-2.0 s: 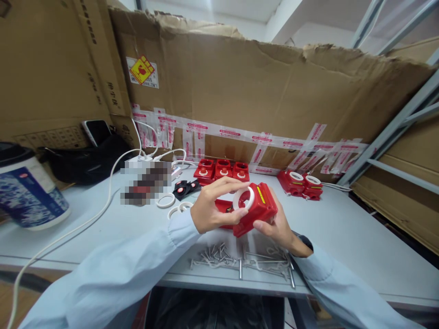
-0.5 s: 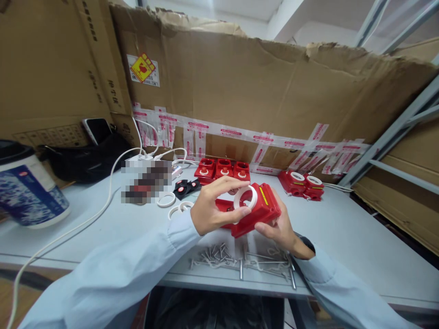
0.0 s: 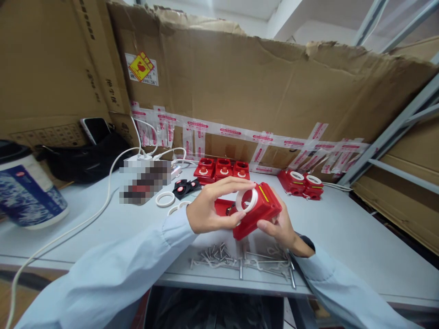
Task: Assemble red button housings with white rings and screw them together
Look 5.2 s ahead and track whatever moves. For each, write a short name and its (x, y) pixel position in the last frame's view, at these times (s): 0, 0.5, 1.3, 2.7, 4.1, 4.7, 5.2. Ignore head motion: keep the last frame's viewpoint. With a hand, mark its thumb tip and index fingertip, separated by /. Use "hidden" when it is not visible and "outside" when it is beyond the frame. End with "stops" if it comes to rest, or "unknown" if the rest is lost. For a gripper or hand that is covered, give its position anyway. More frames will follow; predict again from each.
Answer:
left hand: (243, 213)/(260, 187) (244, 213)/(257, 187) (244, 215)/(259, 189) (246, 218)/(257, 189) (242, 216)/(262, 192) (244, 221)/(264, 195) (247, 221)/(260, 186)

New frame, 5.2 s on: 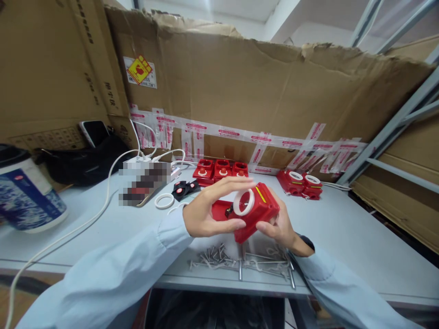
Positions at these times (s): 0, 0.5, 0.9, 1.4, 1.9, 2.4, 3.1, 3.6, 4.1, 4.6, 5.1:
red housing cover with yellow label: (256, 211) (255, 212) (255, 212) (256, 212) (256, 215) (254, 212) (257, 221) (260, 223) (263, 218) (254, 222) (264, 231)
white plastic ring: (244, 202) (243, 202) (242, 202) (244, 203) (244, 204) (244, 200) (245, 210) (248, 210) (249, 204) (244, 207) (248, 215)
left hand: (245, 222)/(257, 187) (245, 216)/(251, 187) (246, 214)/(253, 187) (244, 215)/(255, 194) (242, 218)/(259, 194) (244, 216)/(252, 185) (245, 221)/(258, 196) (248, 224)/(256, 197) (241, 213)/(262, 201) (245, 218)/(257, 192) (247, 231)/(262, 207)
right hand: (256, 225)/(254, 191) (255, 225)/(254, 192) (256, 224)/(253, 192) (256, 222)/(253, 190) (259, 219)/(253, 194) (256, 220)/(253, 191) (264, 217)/(250, 199) (266, 214)/(251, 204) (266, 195)/(245, 201) (260, 212)/(246, 205) (264, 204)/(247, 213)

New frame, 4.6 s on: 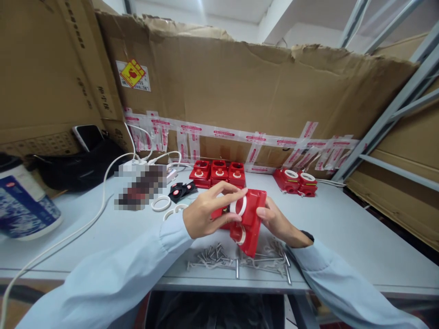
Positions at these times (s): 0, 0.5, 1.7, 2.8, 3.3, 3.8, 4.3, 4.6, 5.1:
red housing cover with yellow label: (248, 221) (258, 229) (256, 183) (255, 195) stops
white plastic ring: (238, 207) (242, 214) (263, 176) (257, 189) (257, 189) (259, 192) (260, 193) (262, 196) (262, 196)
black square part with pink dot: hidden hidden (178, 190) (217, 190) (229, 206) stops
left hand: (239, 217)/(250, 191) (242, 230)/(256, 206) (182, 190)/(182, 187) (218, 196)/(218, 184) (235, 215)/(238, 205) (234, 216)/(238, 204) (227, 210)/(232, 193) (187, 192)/(189, 187) (191, 196)/(190, 191)
right hand: (254, 210)/(241, 204) (258, 203)/(242, 212) (259, 194)/(269, 176) (257, 200)/(264, 189) (256, 201)/(263, 189) (257, 205)/(262, 191) (257, 205)/(263, 193) (258, 208)/(266, 199) (258, 207)/(264, 198)

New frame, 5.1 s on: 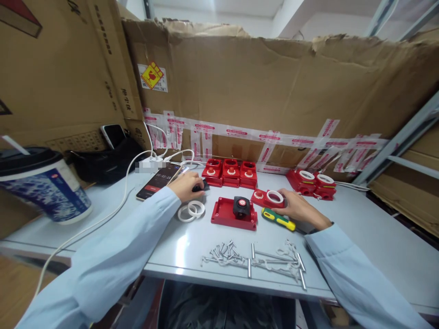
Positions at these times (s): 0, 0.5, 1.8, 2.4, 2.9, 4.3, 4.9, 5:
left hand: (203, 193)/(202, 189) (208, 196)/(205, 196) (236, 196)/(235, 187) (242, 210)/(247, 196) (242, 210)/(247, 197) (242, 210)/(249, 191) stops
right hand: (270, 208)/(277, 199) (271, 209)/(276, 199) (273, 210)/(275, 195) (274, 210)/(275, 197) (274, 210)/(275, 198) (274, 203)/(279, 191) stops

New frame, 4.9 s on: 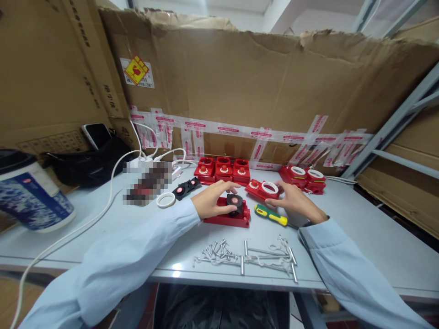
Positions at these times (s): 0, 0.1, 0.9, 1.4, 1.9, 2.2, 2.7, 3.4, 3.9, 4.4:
red housing cover with yellow label: (263, 191) (263, 191) (229, 202) (230, 205) stops
white plastic ring: (270, 187) (269, 187) (235, 195) (236, 199) stops
green and yellow screwdriver: (274, 217) (274, 217) (274, 217) (274, 217) (274, 217) (274, 217) (274, 217) (272, 215) (274, 198) (248, 214)
left hand: (235, 208)/(241, 189) (235, 209)/(242, 189) (232, 216)/(236, 189) (231, 219)/(241, 192) (231, 219)/(240, 193) (230, 220)/(239, 194) (232, 224)/(237, 196) stops
right hand: (267, 200)/(272, 188) (267, 199)/(272, 187) (239, 216)/(233, 199) (242, 216)/(234, 201) (244, 216)/(234, 201) (243, 216)/(234, 202) (242, 219)/(234, 205) (268, 220)/(265, 211) (268, 183)/(274, 185) (240, 205)/(248, 208)

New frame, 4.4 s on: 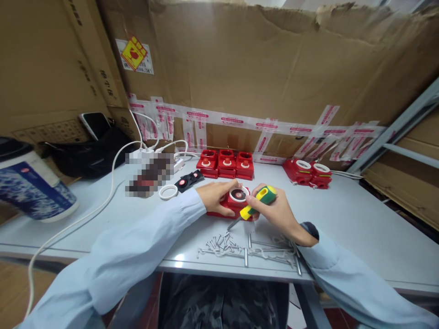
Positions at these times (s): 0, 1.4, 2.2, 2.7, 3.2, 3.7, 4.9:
green and yellow screwdriver: (252, 207) (281, 174) (274, 173) (255, 165) (256, 163) (257, 166) (261, 167)
right hand: (245, 198)/(253, 201) (280, 163)/(284, 170) (269, 162)/(274, 168) (256, 153)/(250, 141) (254, 151)/(250, 140) (254, 156)/(253, 147) (258, 162)/(257, 150)

